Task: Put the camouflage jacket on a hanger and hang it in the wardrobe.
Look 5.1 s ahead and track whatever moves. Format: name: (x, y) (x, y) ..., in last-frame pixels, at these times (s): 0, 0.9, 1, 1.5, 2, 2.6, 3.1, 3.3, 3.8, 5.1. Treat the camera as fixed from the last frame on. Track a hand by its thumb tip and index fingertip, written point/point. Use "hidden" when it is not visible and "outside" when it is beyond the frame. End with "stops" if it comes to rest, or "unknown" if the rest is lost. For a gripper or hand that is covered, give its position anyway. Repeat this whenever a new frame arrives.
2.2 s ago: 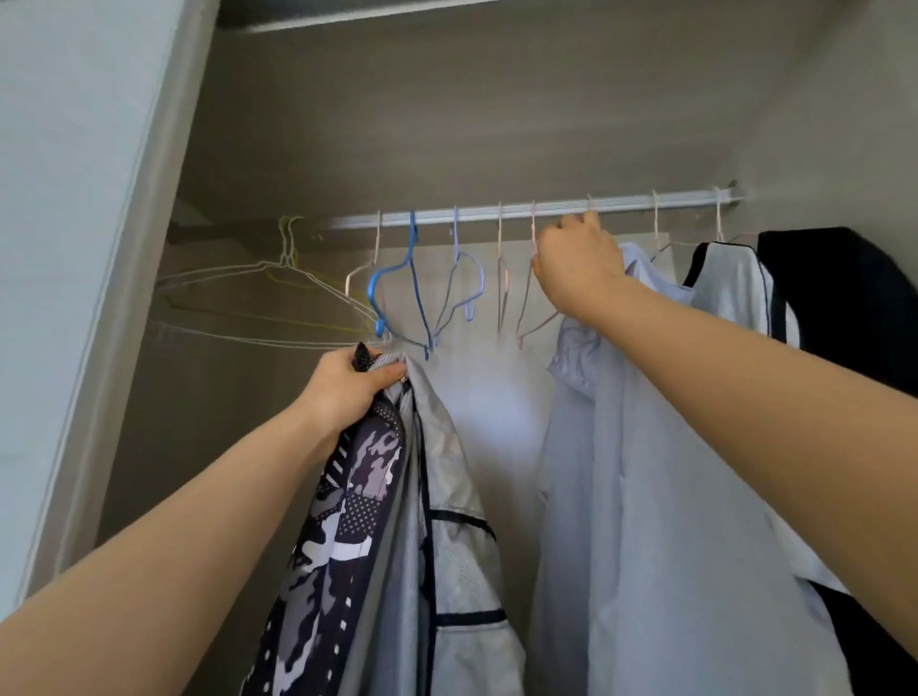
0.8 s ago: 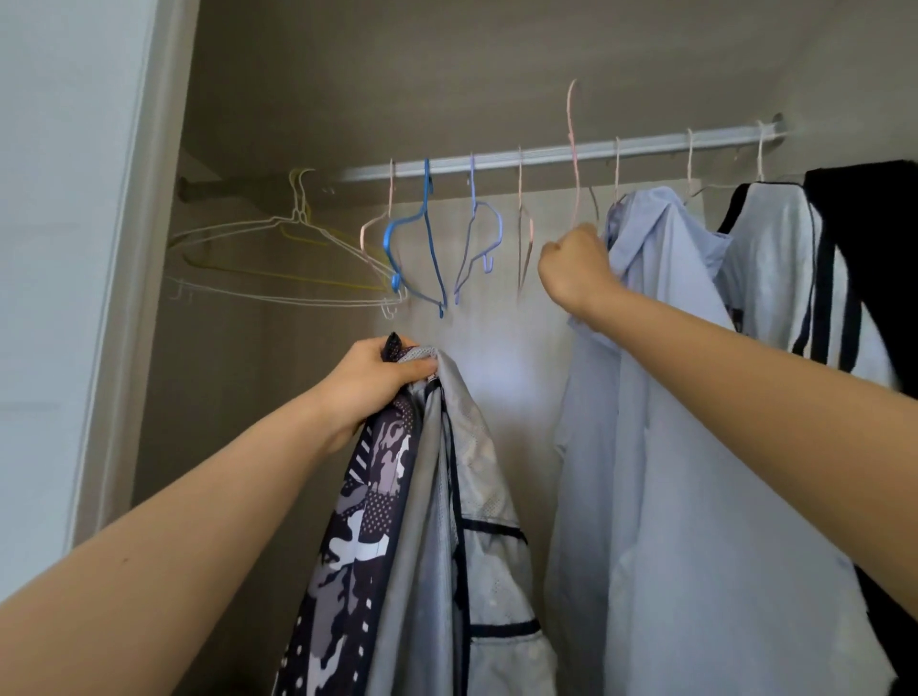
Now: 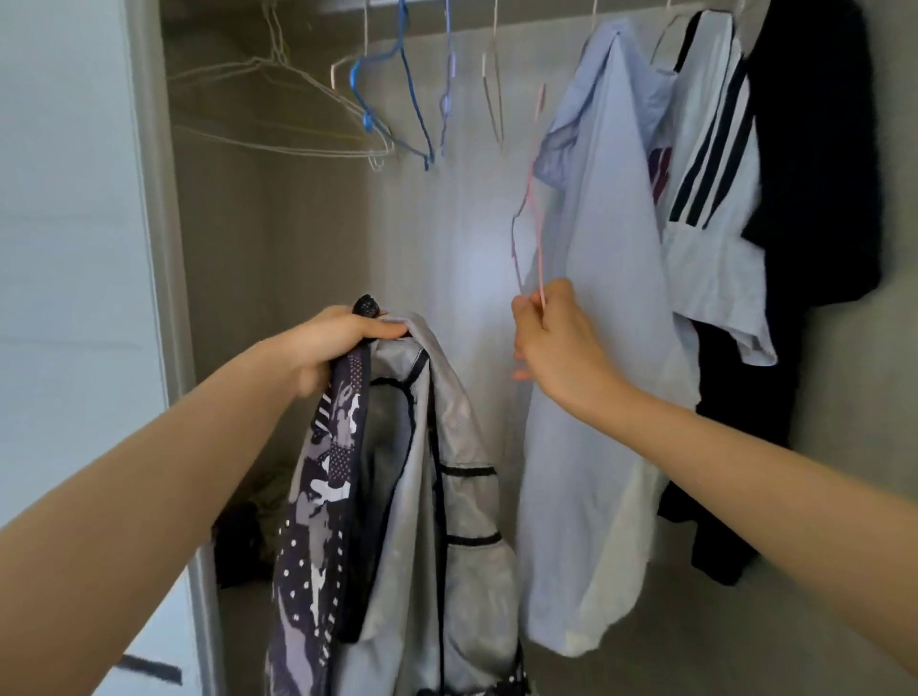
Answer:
camouflage jacket: (394, 509) outside outside outside outside outside outside outside outside outside
pink wire hanger: (534, 237) (440, 426) (418, 457) (281, 595) (129, 663) (114, 603) (209, 500) (199, 492) (212, 511) (162, 465)
left hand: (411, 335)/(406, 345) (167, 533)/(180, 529) (110, 547)/(130, 539) outside outside outside (104, 575)/(8, 597) (42, 555)/(49, 381) (168, 459)/(162, 469) outside
right hand: (518, 296)/(527, 308) (575, 475)/(559, 511) (562, 489)/(551, 520) (450, 559)/(440, 598) (313, 594)/(322, 640) (320, 527)/(329, 573) (358, 530)/(353, 572) (359, 524)/(357, 572) (348, 495)/(363, 501) (330, 612)/(327, 673)

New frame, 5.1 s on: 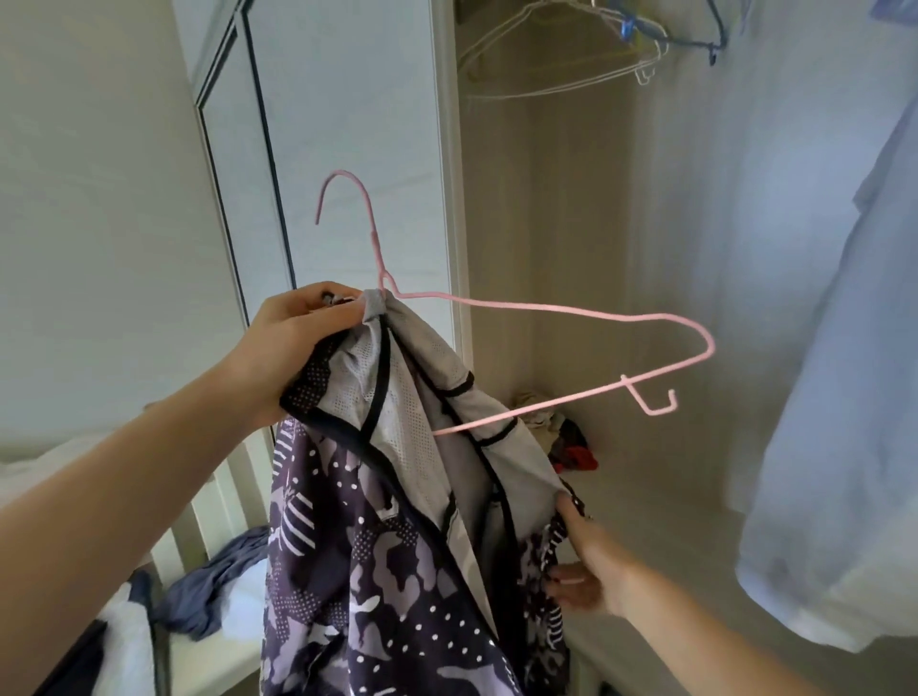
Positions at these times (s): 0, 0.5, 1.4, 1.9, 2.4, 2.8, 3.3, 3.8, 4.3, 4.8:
camouflage jacket: (409, 524) (396, 533) (430, 518) (429, 474) (411, 483) (451, 487) (501, 499) (538, 512) (551, 495) (537, 443)
pink wire hanger: (445, 337) (440, 328) (419, 399) (417, 314) (420, 329) (456, 333) (473, 340) (486, 365) (510, 381) (533, 273)
left hand: (370, 308)/(370, 315) (369, 303)/(375, 310) (367, 364)/(364, 362) (359, 285)/(357, 295) (366, 298)/(368, 302) (415, 314)/(421, 311) (336, 303)/(353, 301) (364, 398)/(366, 384) (414, 404)/(390, 412) (467, 341)/(415, 309)
right hand: (556, 494)/(551, 539) (499, 572)/(523, 510) (601, 360)/(595, 316) (610, 335)/(588, 275) (627, 325)/(591, 335) (517, 371)/(501, 329) (580, 334)/(560, 350) (602, 335)/(554, 333) (643, 326)/(581, 319) (654, 279)/(627, 278)

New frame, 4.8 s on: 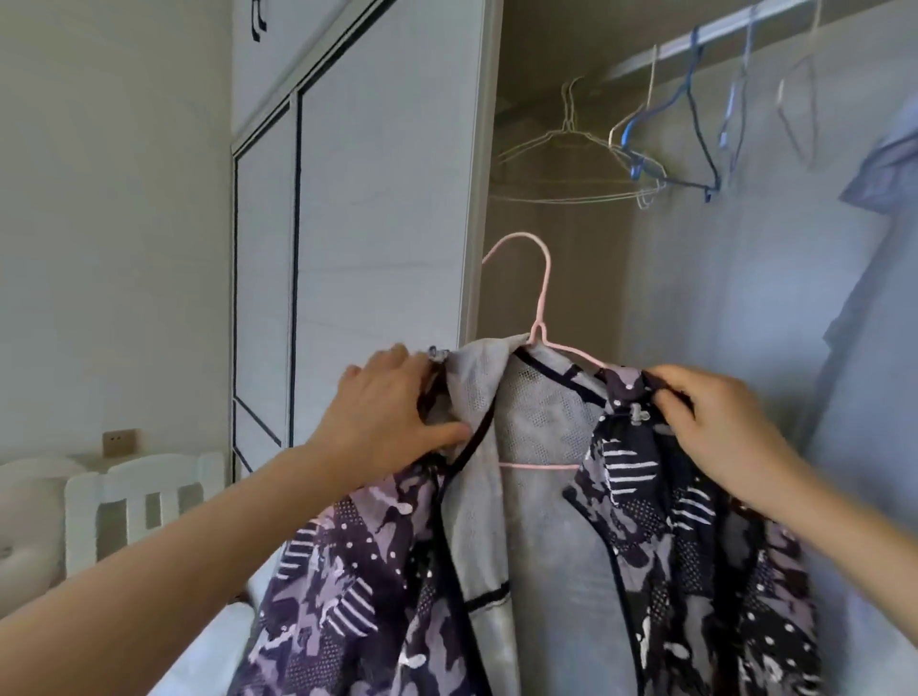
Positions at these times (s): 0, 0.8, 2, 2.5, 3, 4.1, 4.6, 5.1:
camouflage jacket: (531, 545) (607, 541) (649, 480) (803, 438) (886, 386) (884, 268) (860, 243) (853, 256)
pink wire hanger: (542, 373) (622, 364) (637, 318) (796, 247) (916, 121) outside (881, 3) (835, 61)
left hand: (473, 430)/(425, 391) (525, 409)/(555, 376) (544, 312)/(515, 338) (663, 278)/(639, 291) (739, 274)/(730, 235) (869, 143)/(869, 156) (842, 133)/(853, 159) (830, 212)/(829, 218)
right hand: (654, 394)/(628, 389) (594, 380)/(564, 378) (821, 367)/(798, 387) outside outside outside outside (906, 69)/(896, 71)

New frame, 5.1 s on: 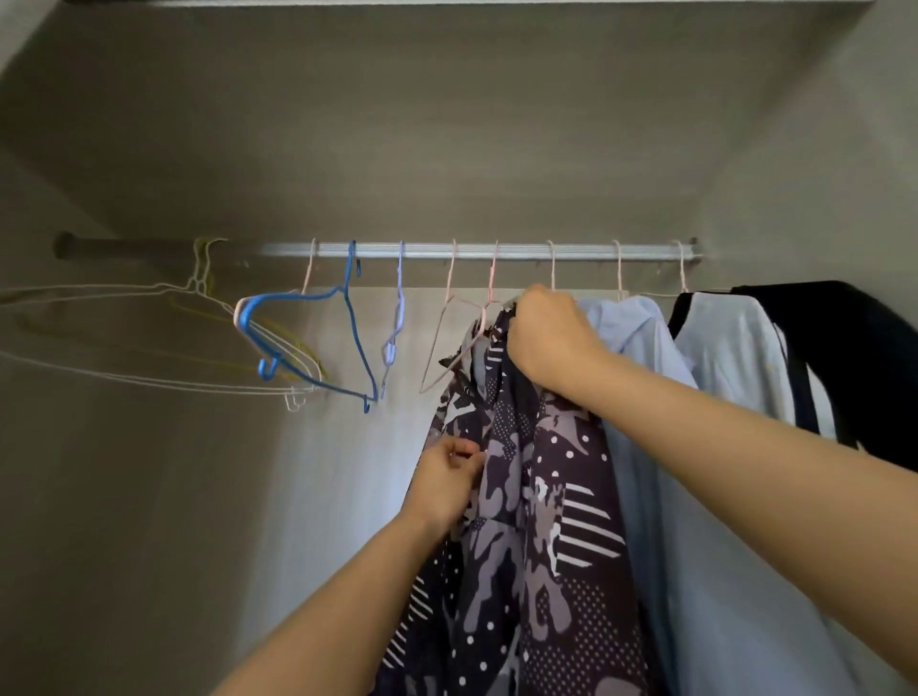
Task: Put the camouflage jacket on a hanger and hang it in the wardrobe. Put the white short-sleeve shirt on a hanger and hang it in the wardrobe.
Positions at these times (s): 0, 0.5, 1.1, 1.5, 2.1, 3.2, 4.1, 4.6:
camouflage jacket: (524, 517) (523, 622) outside outside hidden hidden hidden hidden
pink wire hanger: (491, 301) (495, 281) (495, 281) hidden hidden hidden hidden hidden
left hand: (484, 451)/(482, 457) (474, 493)/(500, 531) outside unknown
right hand: (533, 330)/(527, 329) (518, 409)/(519, 356) outside unknown

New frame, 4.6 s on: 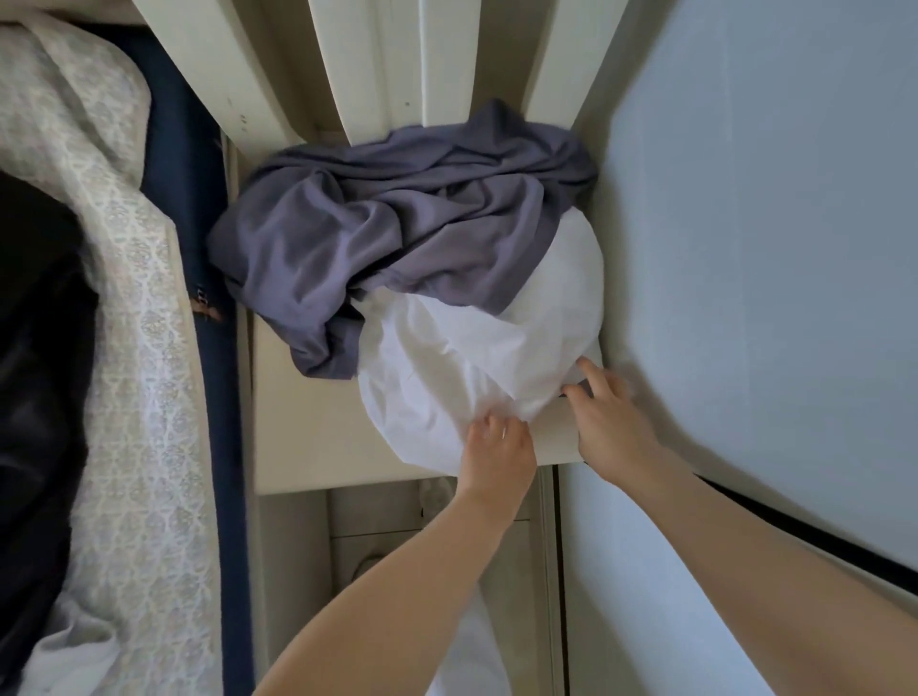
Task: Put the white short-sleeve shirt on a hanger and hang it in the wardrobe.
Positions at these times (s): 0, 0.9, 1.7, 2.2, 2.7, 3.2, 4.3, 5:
left hand: (504, 470)/(515, 429) (473, 373)/(463, 373) unknown
right hand: (595, 423)/(571, 394) (538, 373)/(539, 335) unknown

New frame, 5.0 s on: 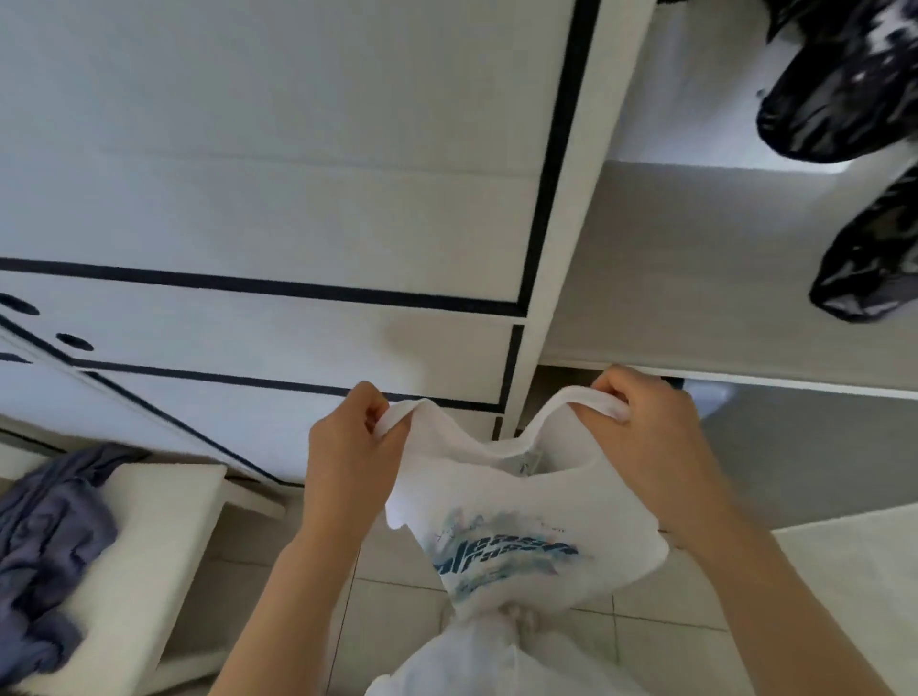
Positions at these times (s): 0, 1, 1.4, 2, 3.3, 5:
white short-sleeve shirt: (516, 517) (818, 492) (881, 484) outside outside outside
left hand: (397, 412)/(382, 430) (657, 444)/(677, 442) (739, 377)/(741, 379) outside unknown
right hand: (578, 398)/(587, 412) outside/(901, 397) outside outside unknown

